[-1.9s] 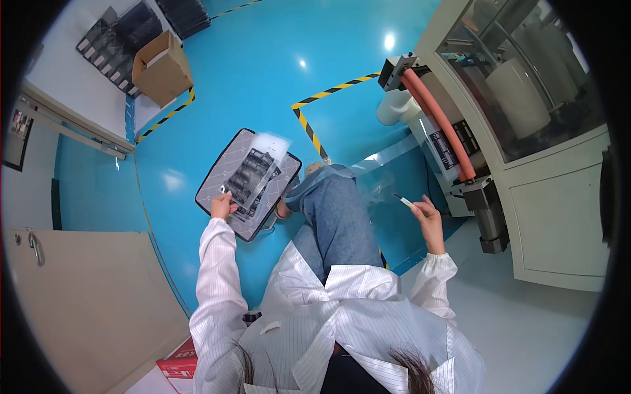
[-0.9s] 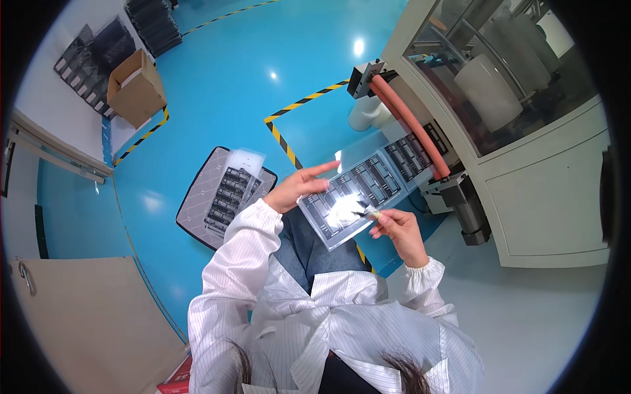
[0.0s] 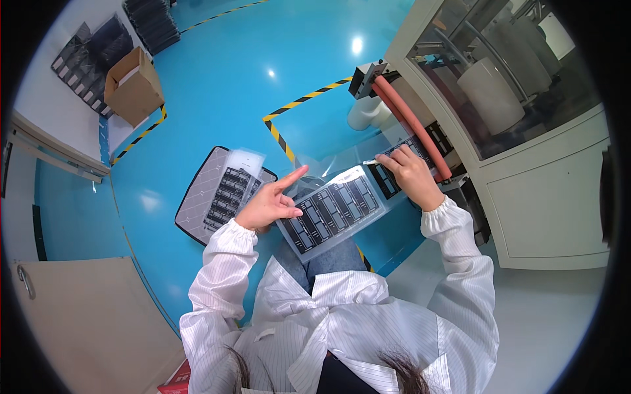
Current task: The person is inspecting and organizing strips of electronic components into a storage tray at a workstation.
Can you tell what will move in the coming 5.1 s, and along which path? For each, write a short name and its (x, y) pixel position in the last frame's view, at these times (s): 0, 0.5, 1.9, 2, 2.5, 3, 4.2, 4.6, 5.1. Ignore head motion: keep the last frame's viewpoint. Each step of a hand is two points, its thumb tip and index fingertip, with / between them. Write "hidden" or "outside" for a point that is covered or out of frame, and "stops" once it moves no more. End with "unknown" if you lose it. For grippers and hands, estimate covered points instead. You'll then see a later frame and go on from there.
small white-handled knife: (372, 163) (371, 208) (376, 209) (375, 209) (322, 202) (289, 209) (351, 196) (385, 217) (395, 194)
clear sheet with black pattern: (330, 212) (317, 223) (234, 191) (234, 191) (234, 191) (234, 191) (234, 191) hidden hidden
clear sheet with black pattern: (399, 167) (399, 167) (369, 193) (364, 195) (344, 205) (329, 215) (311, 226) (236, 185) (236, 187)
clear sheet with black pattern: hidden hidden (411, 165) (411, 165) (411, 165) (411, 165) (411, 165) (411, 165) (387, 188)
left hand: (299, 216)/(304, 172) (289, 225)/(293, 195) (263, 203)/(262, 186) (307, 215)/(306, 192) (309, 213)/(295, 178) (295, 224)/(281, 187) (262, 237)/(264, 223) (204, 205)/(202, 197) (283, 181)/(283, 168)
right hand: (393, 167)/(381, 157) (382, 211)/(382, 212) (382, 217)/(373, 213) (381, 219)/(372, 215) (347, 203)/(333, 193) (315, 212)/(300, 202) (361, 208)/(356, 195) (390, 219)/(386, 217) (403, 201)/(391, 197)

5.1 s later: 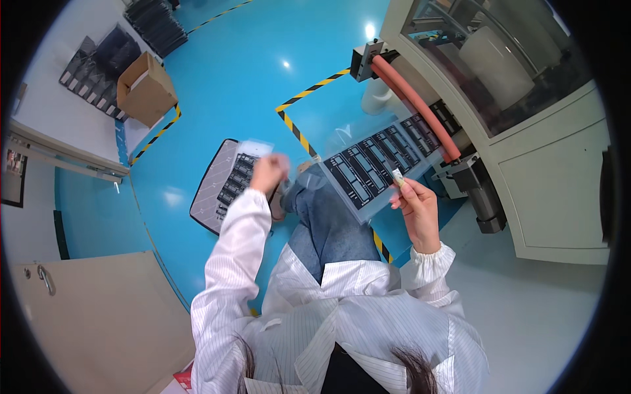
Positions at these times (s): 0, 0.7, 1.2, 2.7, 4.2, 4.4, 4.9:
small white-handled knife: (397, 176) (364, 207) (339, 178) (339, 179) (365, 189) (338, 173) (398, 128)
clear sheet with black pattern: (373, 167) (348, 179) (328, 192) (302, 219) (241, 177) stops
clear sheet with black pattern: (426, 131) (426, 131) (426, 131) (426, 131) (334, 190) (326, 197) (317, 199)
left hand: (291, 169)/(290, 156) (315, 170)/(322, 153) (315, 194)/(318, 164) (277, 221)/(282, 192) (327, 188)/(337, 158) (323, 191)/(331, 157) (307, 198)/(311, 155)
right hand: (406, 184)/(394, 180) (374, 210)/(365, 207) (359, 183)/(349, 173) (349, 195)/(345, 180) (376, 197)/(372, 191) (361, 178)/(351, 167) (414, 141)/(403, 130)

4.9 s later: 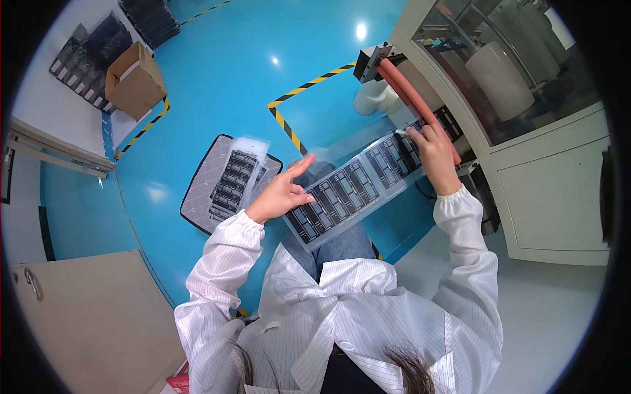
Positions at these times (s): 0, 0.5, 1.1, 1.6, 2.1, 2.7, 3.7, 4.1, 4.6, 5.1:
small white-handled knife: (402, 132) (355, 166) (374, 235) (385, 208) (385, 189) (373, 150) (366, 192) (401, 202) (394, 198) (383, 179)
clear sheet with black pattern: (330, 202) (319, 211) (290, 213) (252, 172) (241, 177) (241, 177) (241, 177) hidden hidden hidden
clear sheet with black pattern: (399, 156) (399, 156) (399, 156) (404, 169) (365, 183) (345, 190) (325, 209) (249, 175) (240, 175) (240, 175)
clear sheet with black pattern: hidden hidden (425, 140) (425, 140) (425, 140) (425, 140) (425, 140) (425, 140) (380, 175) (360, 184)
left hand: (310, 199)/(315, 155) (296, 210)/(302, 171) (262, 215)/(271, 184) (267, 177)/(267, 159) (342, 181)/(353, 152) (326, 193)/(330, 151) (300, 212)/(309, 185) (234, 182)/(232, 162) (288, 175)/(286, 155) (337, 181)/(346, 150)
right hand: (417, 145)/(407, 134) (367, 179)/(362, 165) (385, 234)/(381, 234) (394, 211)/(388, 210) (396, 196)/(391, 192) (395, 155)/(383, 143) (378, 204)/(370, 192) (410, 204)/(408, 203) (404, 201)/(398, 201) (397, 184)/(393, 178)

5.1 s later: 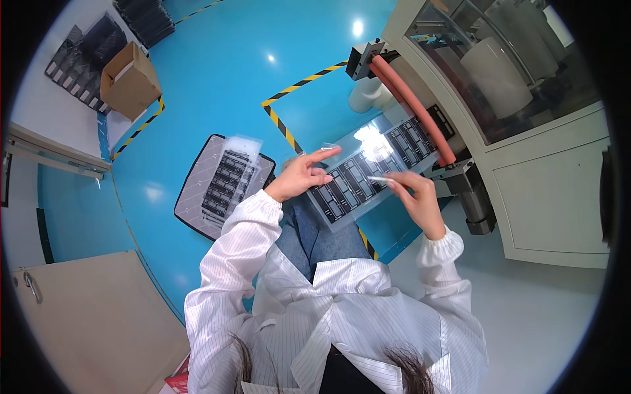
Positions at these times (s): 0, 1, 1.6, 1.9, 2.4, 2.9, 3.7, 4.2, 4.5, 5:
small white-handled knife: (376, 179) (374, 159) (384, 227) (400, 202) (396, 190) (390, 173) (407, 137) (365, 151) (362, 165) (402, 215)
clear sheet with black pattern: (352, 184) (333, 199) (302, 193) (233, 172) (224, 172) stops
clear sheet with black pattern: (413, 141) (413, 141) (413, 141) (413, 141) (378, 168) (363, 177) (344, 190) (329, 200) (323, 206) (310, 209)
left hand: (330, 180)/(339, 149) (303, 199)/(308, 164) (270, 196)/(275, 170) (213, 184)/(209, 168) (280, 163)/(283, 147) (338, 172)/(344, 139) (316, 186)/(318, 152) (303, 195)/(307, 163) (298, 202)/(302, 172) (276, 208)/(284, 179)
right hand: (391, 184)/(387, 178) (385, 171)/(381, 157) (396, 225)/(393, 224) (410, 205)/(409, 204) (405, 194)/(397, 192) (400, 177)/(393, 171) (416, 152)/(409, 138) (376, 164)/(371, 150) (374, 179)/(367, 166) (408, 211)/(402, 212)

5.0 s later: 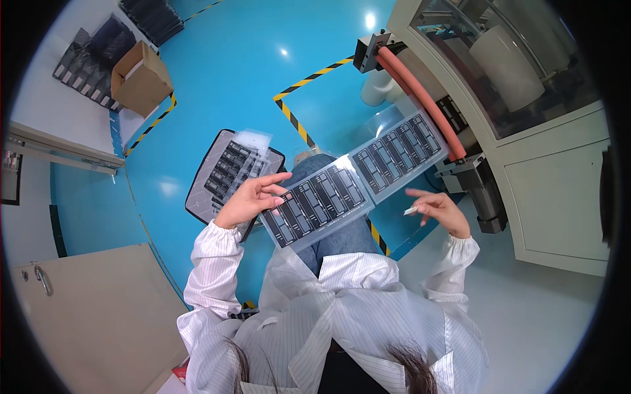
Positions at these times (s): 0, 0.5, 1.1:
small white-handled knife: (410, 211) (408, 191) (393, 199)
clear sheet with black pattern: (314, 204) (238, 168) (245, 170)
clear sheet with black pattern: (398, 154) (385, 161) (369, 170)
left hand: (281, 203)/(289, 174) (217, 179)/(216, 166) (246, 175)/(237, 158)
right hand: (416, 207)/(410, 207) (415, 192)/(407, 192) (404, 200)/(396, 200)

